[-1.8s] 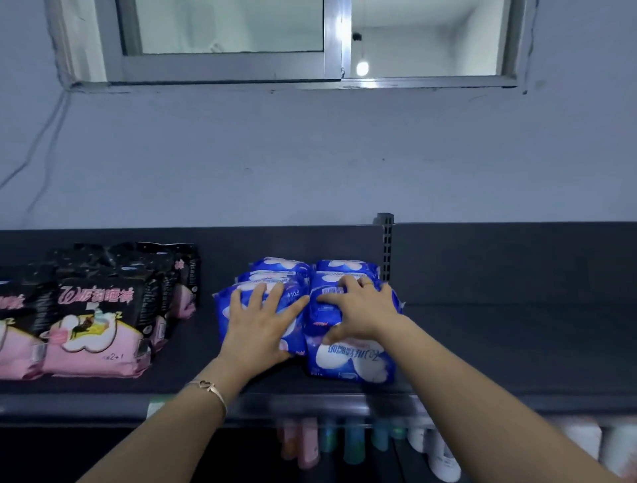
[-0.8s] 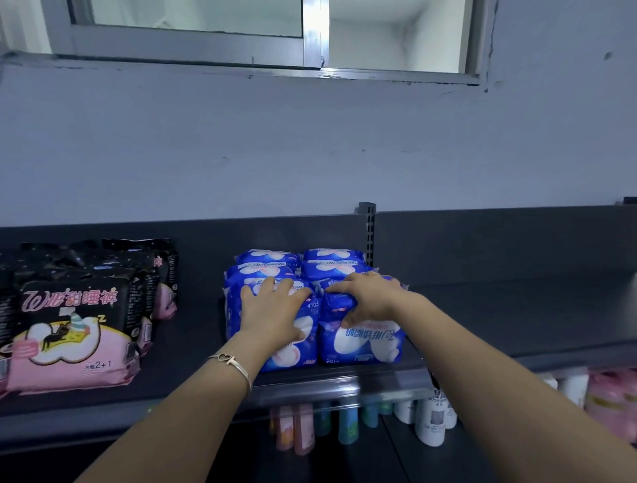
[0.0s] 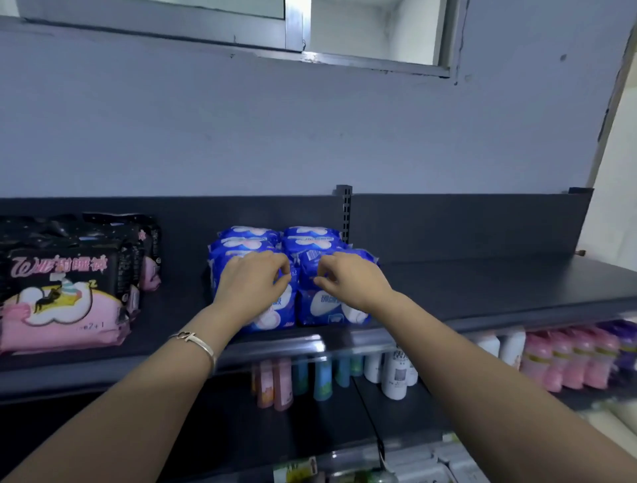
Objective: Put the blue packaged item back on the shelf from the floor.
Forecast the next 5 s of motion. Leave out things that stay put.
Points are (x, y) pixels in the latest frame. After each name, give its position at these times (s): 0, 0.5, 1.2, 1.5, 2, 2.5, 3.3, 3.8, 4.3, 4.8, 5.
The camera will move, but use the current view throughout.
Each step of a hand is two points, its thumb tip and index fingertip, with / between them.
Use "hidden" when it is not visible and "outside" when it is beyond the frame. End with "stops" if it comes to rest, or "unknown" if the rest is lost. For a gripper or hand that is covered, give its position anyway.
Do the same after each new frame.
dark blue sanitary pad pack: hidden hidden outside outside outside outside outside outside outside (367, 329) (326, 239)
dark blue sanitary pad pack: hidden hidden outside outside outside outside outside outside outside (492, 325) (443, 250)
left hand: (289, 268)/(287, 269) (344, 386)/(340, 369) outside outside outside outside outside outside outside (401, 345)/(399, 244) (358, 254)/(361, 162)
right hand: (316, 276)/(322, 275) (382, 383)/(370, 363) outside outside outside outside outside outside outside/(419, 480) (464, 340)/(452, 255) (418, 262)/(417, 185)

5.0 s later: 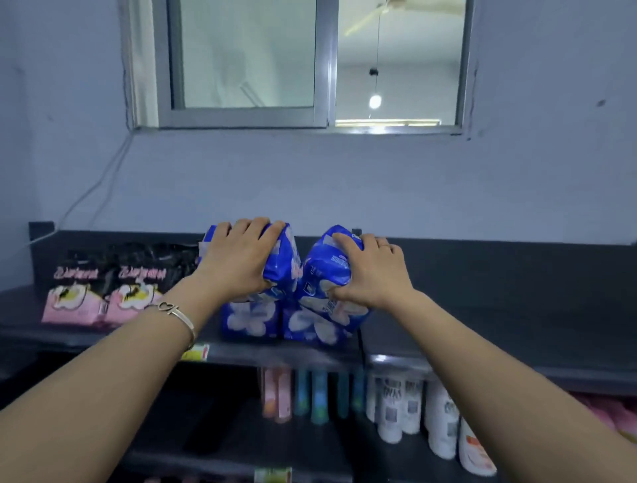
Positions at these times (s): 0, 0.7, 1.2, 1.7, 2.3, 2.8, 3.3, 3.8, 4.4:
dark blue sanitary pad pack: (251, 262) (253, 227) (264, 244) (266, 246) (266, 229) (264, 243) (262, 245) (255, 247) (262, 246)
dark blue sanitary pad pack: (336, 277) (312, 234) (310, 246) (312, 240) (321, 222) (314, 237) (314, 246) (306, 248) (312, 248)
left hand: (278, 275)/(282, 215) (269, 234)/(277, 198) (280, 239)/(283, 216) (283, 238)/(287, 216) (275, 211)/(261, 203) (255, 226)/(251, 217) (276, 238)/(280, 225) (266, 245)/(271, 226) (275, 244)/(281, 223)
right hand: (324, 285)/(334, 230) (305, 239)/(308, 205) (301, 241)/(304, 218) (304, 231)/(313, 211) (322, 214)/(340, 212) (314, 229)/(334, 223) (313, 241)/(329, 230) (307, 248)/(320, 236) (314, 250)/(328, 238)

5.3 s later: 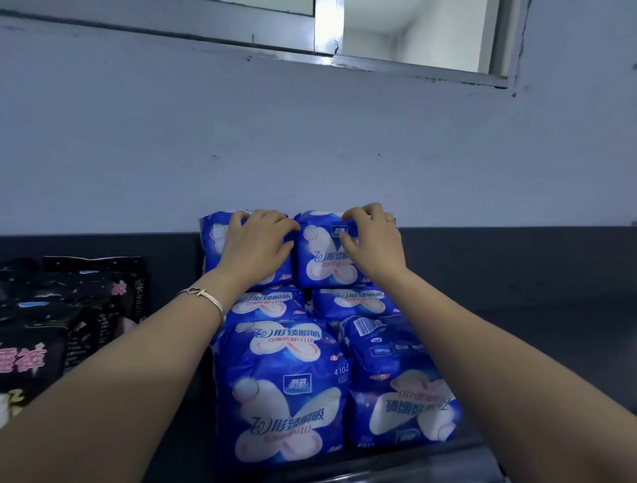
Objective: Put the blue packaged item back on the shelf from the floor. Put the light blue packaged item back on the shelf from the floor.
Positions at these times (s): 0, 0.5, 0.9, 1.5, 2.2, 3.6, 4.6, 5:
left hand: (290, 235)/(297, 220) (333, 249)/(330, 240) (421, 364)/(411, 348) outside unknown
right hand: (343, 228)/(345, 216) (376, 251)/(369, 237) (466, 356)/(445, 334) outside unknown

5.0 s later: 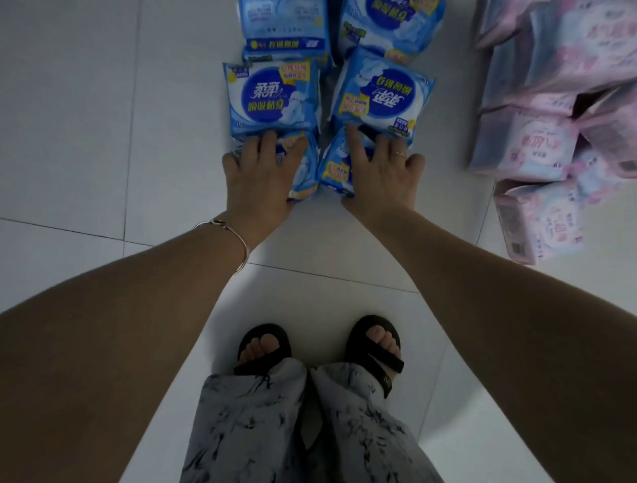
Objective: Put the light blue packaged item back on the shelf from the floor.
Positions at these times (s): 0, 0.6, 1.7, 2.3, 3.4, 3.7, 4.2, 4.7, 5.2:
light blue sanitary pad pack: (277, 165) (271, 187) hidden hidden hidden hidden hidden hidden hidden
light blue sanitary pad pack: (353, 164) (387, 165) hidden hidden hidden hidden hidden hidden hidden
left hand: (292, 207)/(293, 143) (300, 212)/(282, 105) unknown
right hand: (343, 196)/(356, 123) (363, 203)/(408, 101) unknown

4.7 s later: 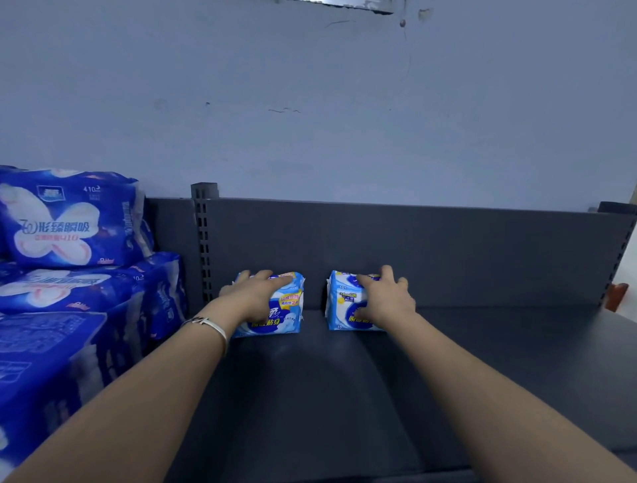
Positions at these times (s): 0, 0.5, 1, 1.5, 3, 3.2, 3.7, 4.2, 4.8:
light blue sanitary pad pack: (269, 305) (285, 302) (280, 295) stops
light blue sanitary pad pack: (358, 302) (345, 301) stops
left hand: (258, 309)/(291, 272) (289, 310)/(303, 269) (355, 333)/(349, 335) outside unknown
right hand: (355, 311)/(358, 275) (342, 312)/(338, 268) (393, 338)/(399, 340) outside/(509, 481) outside outside outside outside outside

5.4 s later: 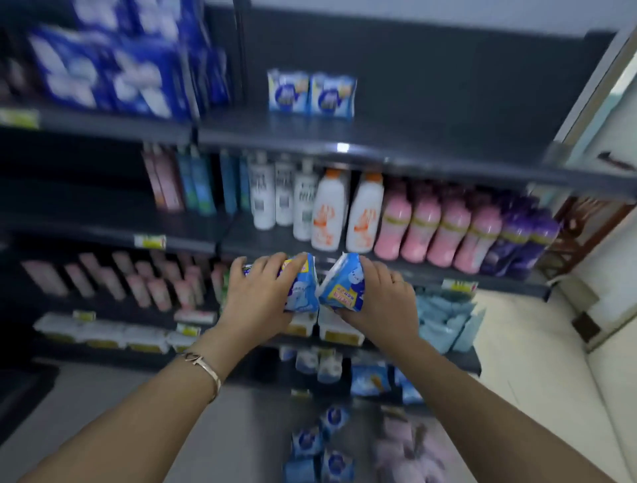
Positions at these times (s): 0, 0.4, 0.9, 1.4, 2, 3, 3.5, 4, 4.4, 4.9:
light blue sanitary pad pack: (286, 283) (291, 108) (276, 81) (287, 81) (275, 90) (281, 89) stops
light blue sanitary pad pack: (346, 284) (361, 127) (361, 99) (350, 107) (340, 94) (336, 110) (336, 101) (372, 66) (356, 96) (339, 107)
left hand: (290, 322)/(295, 259) (293, 165)/(300, 90) (271, 137)/(281, 75) (306, 112)/(306, 78) (293, 93)/(298, 73) (286, 68)/(293, 72) (297, 73)/(305, 72) (364, 70)/(360, 29) (350, 92)/(364, 64) (298, 102)/(305, 79)
right hand: (330, 314)/(364, 269) (342, 158)/(380, 106) (348, 118)/(361, 69) (335, 133)/(346, 91) (328, 95)/(335, 69) (348, 80)/(360, 83) (338, 103)/(346, 84) (370, 64)/(367, 74) (351, 96)/(374, 70) (349, 102)/(357, 85)

